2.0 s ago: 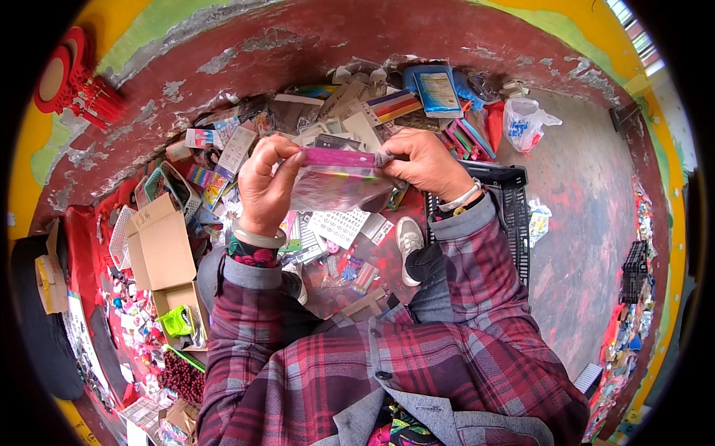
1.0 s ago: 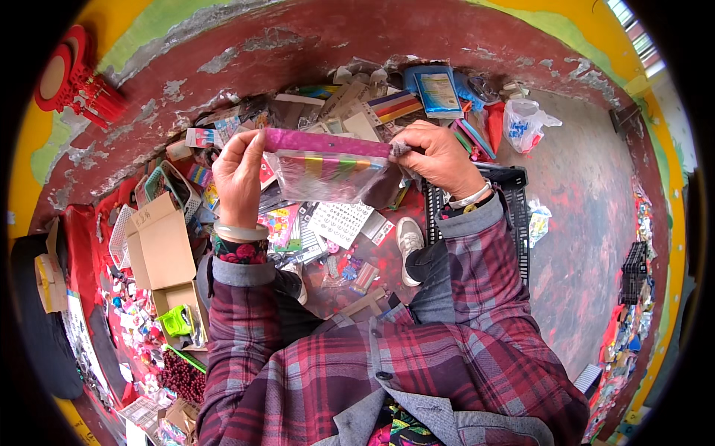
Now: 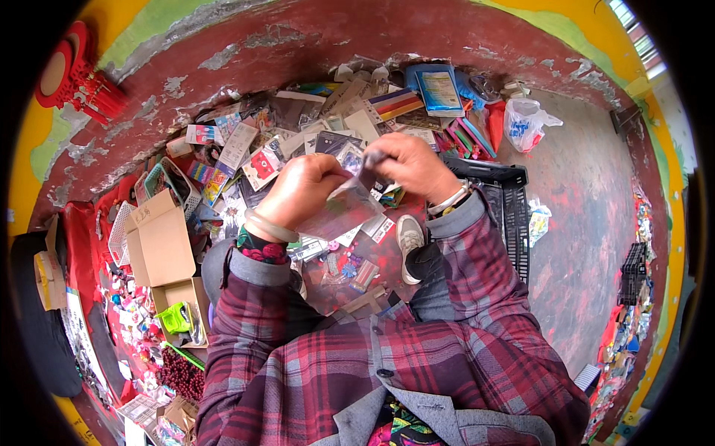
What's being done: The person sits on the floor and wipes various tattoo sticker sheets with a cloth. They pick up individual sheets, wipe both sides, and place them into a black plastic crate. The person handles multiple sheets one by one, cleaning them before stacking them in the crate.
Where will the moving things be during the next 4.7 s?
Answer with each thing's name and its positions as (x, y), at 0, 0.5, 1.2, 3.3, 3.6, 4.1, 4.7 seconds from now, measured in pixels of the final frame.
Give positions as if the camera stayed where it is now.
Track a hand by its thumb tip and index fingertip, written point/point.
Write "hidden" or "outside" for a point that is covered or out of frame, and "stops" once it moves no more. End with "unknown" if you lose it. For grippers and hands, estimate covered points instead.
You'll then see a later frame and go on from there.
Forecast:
pink plastic packet of colored paper strips: (341, 206) (336, 185) (323, 206) (302, 174) (321, 173) (336, 198) (341, 193)
gray-mauve wiping cloth: (371, 165) (373, 138) (341, 191) (394, 176) (399, 178) (377, 190) (401, 144)
left hand: (340, 182)/(341, 177) (331, 169)/(332, 168) (334, 171)/(335, 165) (192, 132)/(206, 132) (249, 126)/(225, 103) (346, 184)/(342, 178) (329, 168)/(324, 171)
right hand: (374, 164)/(370, 159) (392, 144)/(369, 130) (345, 176)/(338, 158) (393, 157)/(388, 151) (399, 156)/(392, 148) (375, 174)/(367, 163) (434, 110)/(402, 109)

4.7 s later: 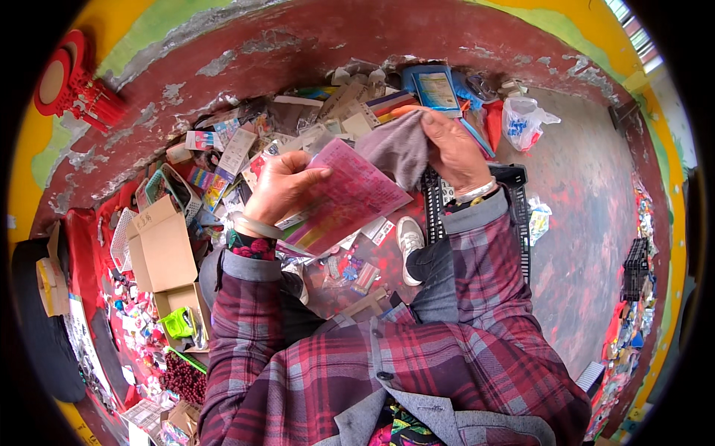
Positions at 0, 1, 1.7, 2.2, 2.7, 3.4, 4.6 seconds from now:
pink plastic packet of colored paper strips: (338, 197) (334, 188) (333, 189) (333, 179) (332, 182) (355, 214) (336, 170)
gray-mauve wiping cloth: (397, 147) (390, 145) (395, 144) (384, 145) (391, 150) (355, 158) (319, 155)
left hand: (326, 172)/(322, 175) (302, 147)/(302, 154) (291, 143)/(297, 145) (275, 136)/(286, 129) (292, 158)/(304, 153) (315, 158)/(332, 153) (284, 155)/(306, 144)
right hand: (428, 113)/(397, 113) (387, 156)/(377, 147) (387, 142)/(377, 136) (374, 151)/(364, 142) (382, 141)/(373, 134) (397, 115)/(387, 98) (314, 220)/(293, 190)

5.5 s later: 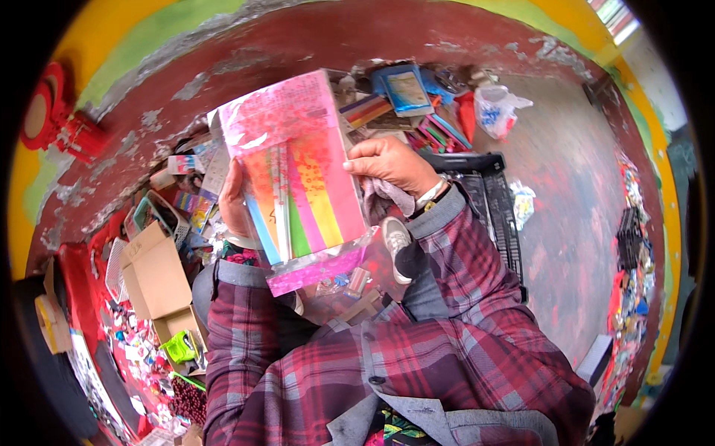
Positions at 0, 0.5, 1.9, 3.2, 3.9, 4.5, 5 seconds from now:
pink plastic packet of colored paper strips: (293, 178) (520, 144) (479, 288) hidden hidden hidden hidden
gray-mauve wiping cloth: (385, 197) (548, 202) (501, 244) (383, 221) (384, 228) (413, 200) (423, 219)
number tattoo sticker sheet with black back: hidden (340, 212) (340, 212) (334, 204) (343, 208) (341, 185) (354, 160)
left hand: (233, 162)/(260, 141) (253, 155)/(285, 139) (276, 205)/(285, 210) (310, 235)/(299, 228) (318, 232)/(314, 226) (324, 198)/(330, 174) (301, 206)/(304, 166)
right hand: (346, 164)/(348, 173) (556, 165)/(548, 161) (522, 220)/(517, 215) (376, 185)/(365, 191) (373, 190)/(363, 196) (417, 169)/(408, 155) (401, 177)/(391, 181)

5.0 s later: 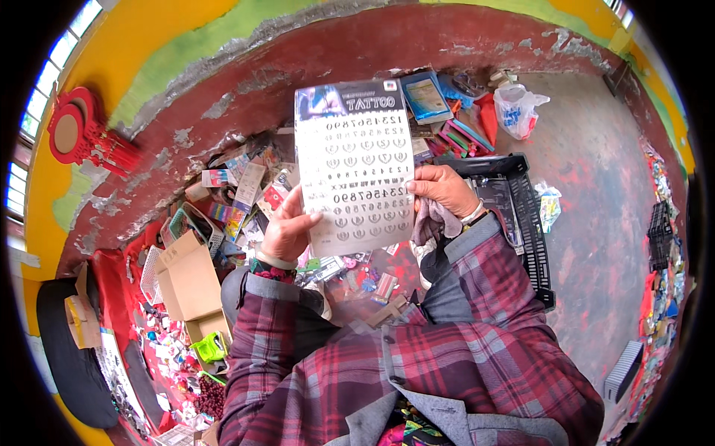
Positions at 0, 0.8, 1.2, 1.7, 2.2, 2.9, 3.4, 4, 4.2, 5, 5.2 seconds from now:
gray-mauve wiping cloth: (433, 221) (432, 152) (314, 165) (349, 164) (343, 168) (370, 184) (368, 179) (398, 174) (402, 168) (323, 166) (306, 204)
number tattoo sticker sheet with black back: (355, 167) (324, 200) (349, 210) (357, 214) (354, 217) (351, 211) (352, 213) (346, 213) (352, 208) (349, 200) (332, 186)
left hand: (316, 211)/(319, 176) (286, 190)/(304, 175) (279, 181)/(319, 161) (307, 178)/(342, 164) (334, 189)/(350, 169) (314, 184)/(336, 170) (314, 189)/(334, 183) (299, 182)/(324, 172) (302, 190)/(330, 175) (288, 184)/(324, 172) (265, 176)/(307, 165)
right hand: (409, 182)/(401, 186) (454, 131)/(433, 129) (324, 189)/(312, 168) (348, 165)/(347, 142) (346, 162)/(339, 141) (366, 150)/(365, 133) (361, 148)/(360, 131) (384, 134)/(374, 128) (395, 137)/(392, 130) (326, 207)/(313, 186) (319, 245)/(297, 228)

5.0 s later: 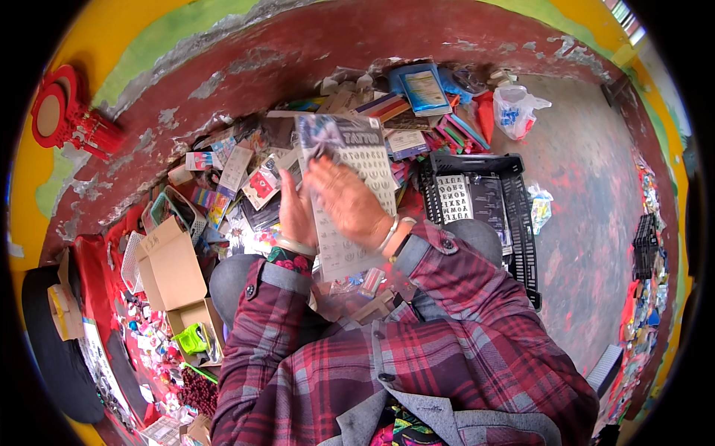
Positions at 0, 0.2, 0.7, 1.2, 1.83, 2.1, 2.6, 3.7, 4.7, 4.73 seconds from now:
gray-mauve wiping cloth: (321, 156) (301, 197) (350, 135) (362, 186) (393, 175) (388, 179) (316, 167) (368, 196) (365, 187) (363, 188)
number tattoo sticker sheet with black back: (349, 195) (331, 179) (338, 191) (331, 184) (344, 163) (343, 169) (325, 149) (294, 147) (302, 185) (301, 186)
left hand: (281, 173)/(320, 162) (255, 164)/(302, 153) (307, 172)/(332, 162) (290, 171)/(320, 155) (265, 175)/(312, 158) (303, 186)/(323, 174) (275, 175)/(308, 155) (258, 173)/(282, 152) (242, 163)/(270, 147) (243, 164)/(269, 149)
right hand: (322, 201)/(309, 177) (312, 241)/(290, 223) (344, 167)/(336, 141) (354, 153)/(353, 126) (387, 139)/(382, 133) (386, 138)/(380, 134) (308, 224)/(295, 193) (364, 158)/(359, 142) (337, 217)/(317, 195) (336, 219)/(317, 197)

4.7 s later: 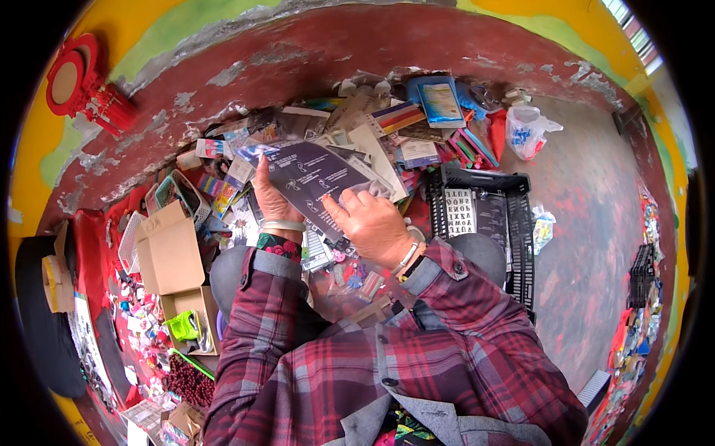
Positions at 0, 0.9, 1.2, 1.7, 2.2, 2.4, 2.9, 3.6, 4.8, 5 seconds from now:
gray-mauve wiping cloth: (378, 192) (329, 165) (372, 128) (322, 171) (377, 188) (340, 163) (402, 212) (418, 158) (410, 202) (412, 204)
number tattoo sticker sheet with black back: (316, 184) (358, 181) (352, 210) (373, 202) (355, 215) (383, 202) (364, 224) (355, 207) (328, 186) (325, 186)
left hand: (260, 156)/(287, 144) (286, 172)/(321, 151) (298, 174)/(348, 160) (331, 206)/(350, 180) (346, 232)/(352, 223) (343, 222)/(353, 204) (340, 224)/(358, 202) (307, 203)/(326, 176) (255, 155)/(274, 141) (244, 155)/(261, 139)
right hand: (348, 219)/(332, 196) (323, 224)/(310, 191) (358, 173)/(357, 139) (333, 218)/(315, 190) (365, 172)/(364, 139) (333, 210)/(324, 175) (391, 152)/(408, 156) (452, 125)/(426, 126) (390, 184)/(382, 175) (394, 185)/(385, 176)

